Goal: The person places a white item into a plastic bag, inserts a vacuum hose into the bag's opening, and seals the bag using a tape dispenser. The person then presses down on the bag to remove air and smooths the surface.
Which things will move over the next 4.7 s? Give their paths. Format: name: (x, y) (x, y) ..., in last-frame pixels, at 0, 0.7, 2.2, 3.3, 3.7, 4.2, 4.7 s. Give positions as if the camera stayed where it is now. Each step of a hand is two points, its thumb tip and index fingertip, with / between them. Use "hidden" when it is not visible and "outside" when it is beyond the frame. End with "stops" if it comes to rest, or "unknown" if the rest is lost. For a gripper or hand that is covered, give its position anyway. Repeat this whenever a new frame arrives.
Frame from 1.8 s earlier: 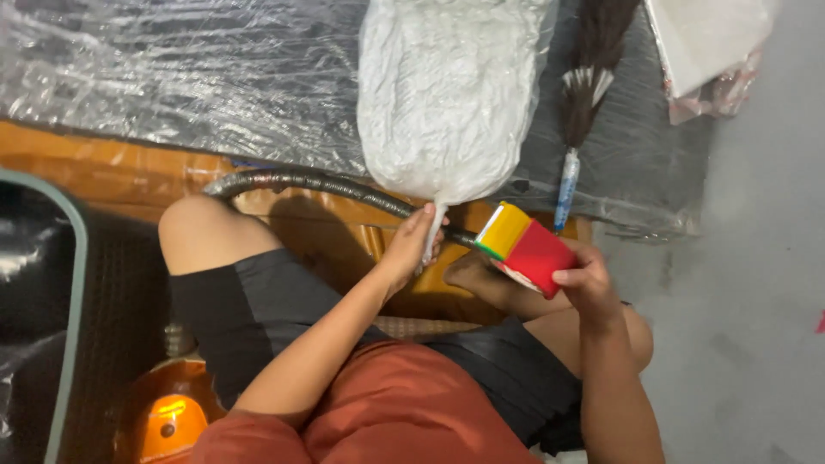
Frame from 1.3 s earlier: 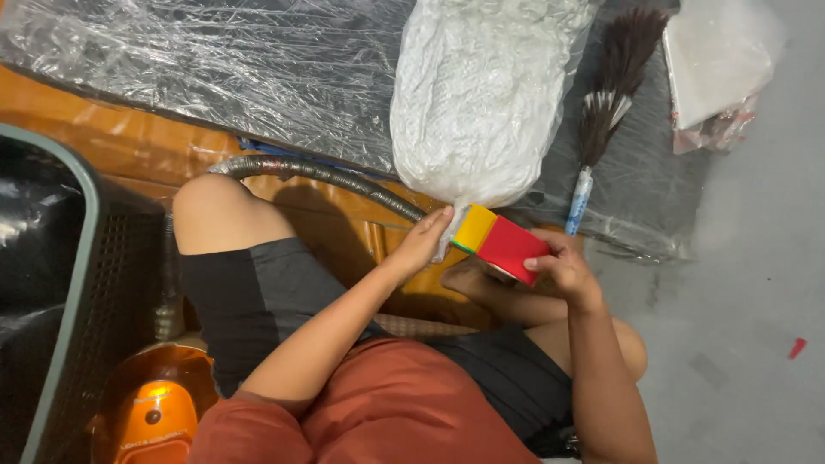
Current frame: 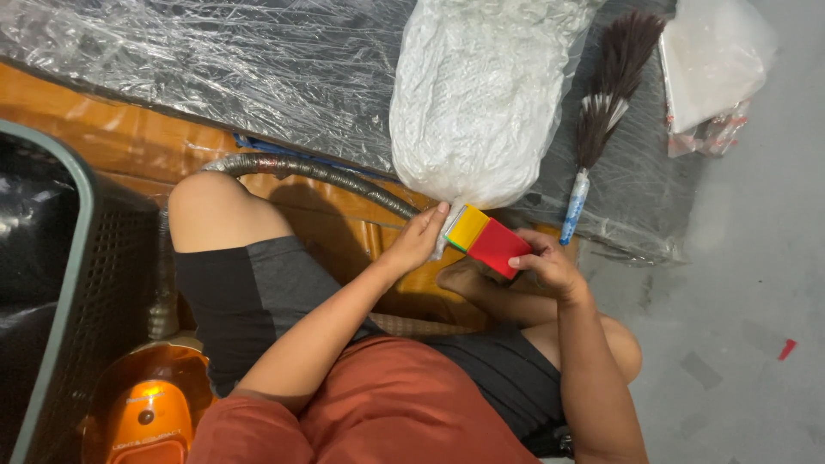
red and yellow tape dispenser: (490, 241) (488, 241) (542, 288) (512, 275) (501, 275) (661, 231) (654, 194)
white pillow in clear plastic bag: (482, 93) (481, 94) (476, 103) (469, 103) (467, 95) (475, 94) (482, 96)
left hand: (447, 209)/(458, 232) (450, 208)/(456, 223) (442, 201)/(446, 220) (438, 201)/(440, 219) (432, 198)/(432, 215) (435, 197)/(438, 218) (442, 196)/(443, 215)
right hand: (505, 263)/(501, 248) (502, 264)/(500, 250) (553, 296)/(562, 297) (509, 288)/(526, 293) (494, 286)/(514, 288) (662, 243)/(659, 256) (636, 210)/(668, 205)

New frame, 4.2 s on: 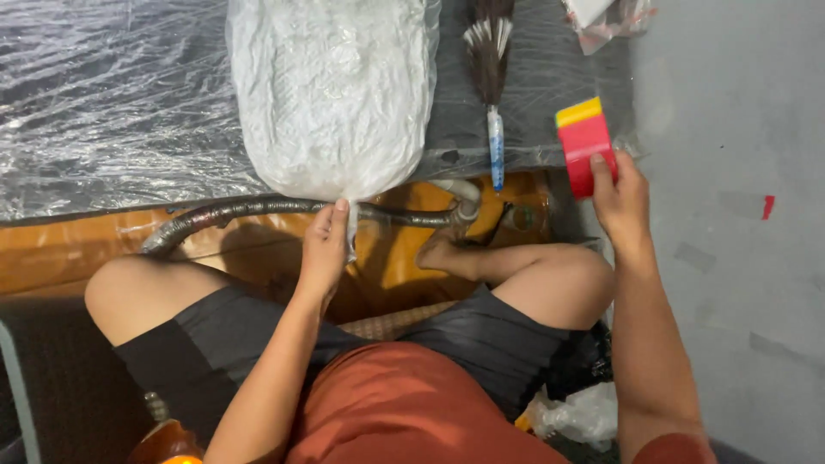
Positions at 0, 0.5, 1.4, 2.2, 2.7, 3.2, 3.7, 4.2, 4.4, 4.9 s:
red and yellow tape dispenser: (586, 146) (573, 108) stops
left hand: (341, 202)/(356, 219) (344, 199)/(358, 215) (345, 199)/(360, 211) (346, 202)/(360, 221) (352, 205)/(372, 233) (347, 204)/(374, 239) (349, 208)/(379, 232) (349, 212)/(378, 211) stops
right hand: (594, 157)/(598, 170) (563, 131)/(593, 113) (394, 213)/(388, 202) (406, 222)/(401, 214) (408, 208)/(405, 203) (397, 202)/(395, 198) (317, 231)/(304, 223) (312, 220)/(297, 220) (295, 241)/(287, 226) (339, 234)/(360, 218)

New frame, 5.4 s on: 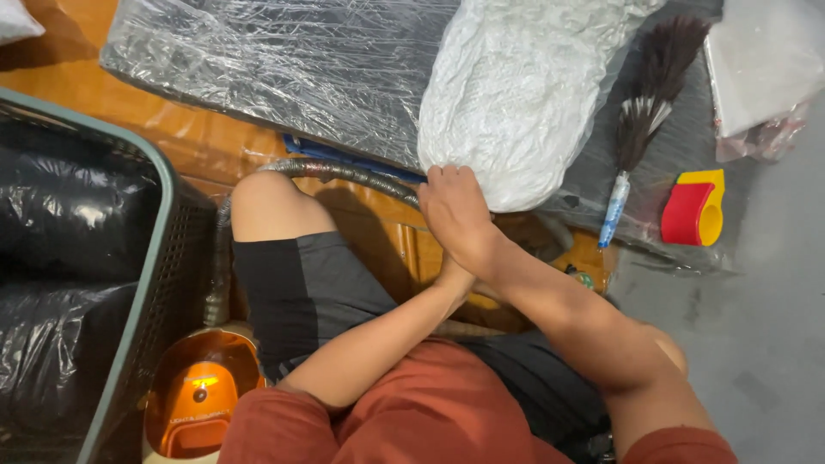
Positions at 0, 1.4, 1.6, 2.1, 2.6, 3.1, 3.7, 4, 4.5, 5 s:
white pillow in clear plastic bag: (518, 97) (518, 97) (515, 101) (513, 114) (511, 113) stops
left hand: (464, 209)/(474, 217) (489, 216)/(490, 226) (491, 225)/(494, 233) (490, 238)/(490, 239) stops
right hand: (433, 197)/(433, 203) (464, 256)/(475, 245) (512, 252)/(513, 250) (531, 246)/(527, 243) (551, 251)/(561, 237) (519, 235)/(514, 231) (530, 241)/(520, 232) (517, 241)/(520, 227) (519, 238)/(519, 237) (519, 242)/(510, 233)

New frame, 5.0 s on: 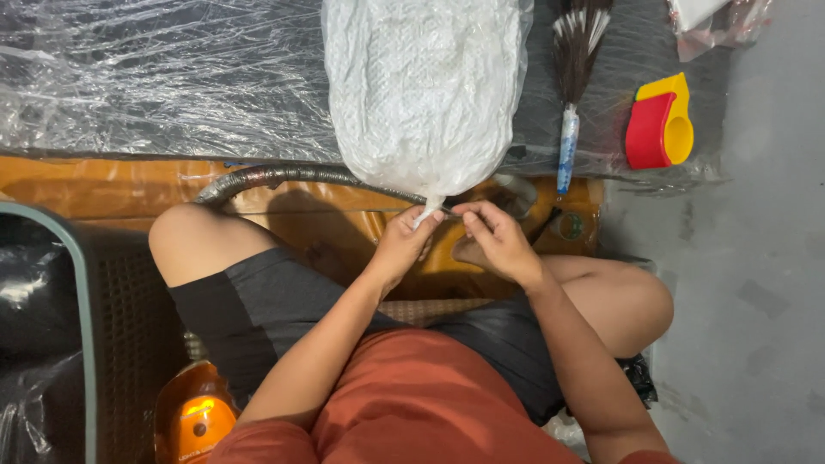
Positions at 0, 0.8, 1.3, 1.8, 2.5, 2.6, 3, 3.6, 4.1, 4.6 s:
white pillow in clear plastic bag: (424, 84) (424, 86) (421, 81) (419, 70) (424, 70) (426, 70) (441, 64) (466, 43) (461, 24) (448, 1)
left hand: (438, 214)/(440, 219) (440, 206)/(453, 220) (432, 205)/(454, 220) (416, 204)/(452, 213) (421, 208)/(438, 210) (422, 209)/(435, 218) (439, 234)/(416, 226) (461, 189)/(460, 173) (424, 126)/(449, 99) (420, 157)/(425, 97)
right hand: (466, 217)/(455, 209) (453, 198)/(455, 217) (425, 202)/(418, 208) (420, 197)/(410, 202) (459, 214)/(469, 212) (460, 216)/(460, 193) (453, 206)/(438, 186) (466, 185)/(472, 167) (460, 162)/(482, 146) (426, 149)/(455, 87)

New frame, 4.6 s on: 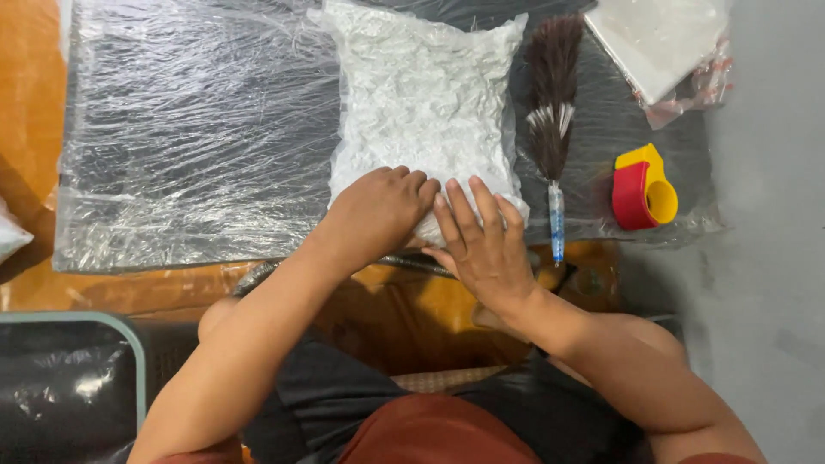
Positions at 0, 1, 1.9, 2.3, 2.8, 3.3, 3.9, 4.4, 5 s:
white pillow in clear plastic bag: (425, 131) (420, 118) (424, 110) (421, 110) (421, 102) (418, 89) (421, 107) (427, 193) (432, 180)
left hand: (419, 247)/(417, 200) (440, 209)/(416, 169) (423, 217)/(412, 147) (420, 209)/(409, 153) (422, 199)/(409, 148) (437, 170)/(419, 94) (438, 165)/(410, 118) (446, 262)/(418, 208) (454, 214)/(414, 172)
right hand: (421, 244)/(434, 199) (430, 215)/(432, 175) (424, 183)/(434, 155) (421, 168)/(428, 139) (425, 207)/(424, 116) (434, 184)/(426, 109) (432, 184)/(428, 105) (449, 274)/(437, 195) (452, 230)/(441, 181)

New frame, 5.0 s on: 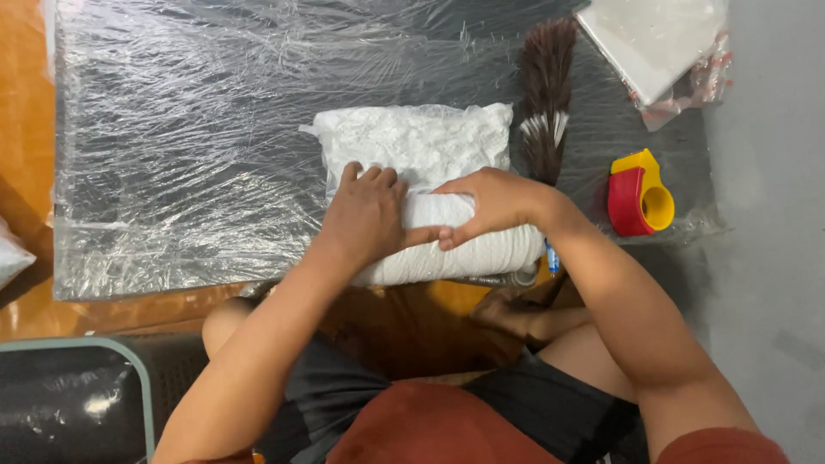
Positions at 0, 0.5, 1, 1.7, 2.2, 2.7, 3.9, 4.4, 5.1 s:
white pillow in clear plastic bag: (425, 198) (425, 183) (418, 175) (420, 176) (422, 167) (427, 158) (436, 152) (434, 145) (432, 185)
left hand: (448, 234)/(408, 189) (430, 173)/(405, 180) (418, 160)/(400, 175) (422, 155)/(404, 170) (424, 131)/(403, 150) (424, 111)/(403, 134) (432, 59)/(403, 71) (417, 73)/(397, 88) (437, 171)/(411, 132)
right hand: (446, 250)/(435, 197) (436, 202)/(432, 172) (420, 191)/(436, 141) (418, 194)/(426, 150) (421, 155)/(436, 139) (426, 106)/(431, 114) (423, 82)/(430, 97) (424, 82)/(436, 102) (441, 159)/(446, 140)

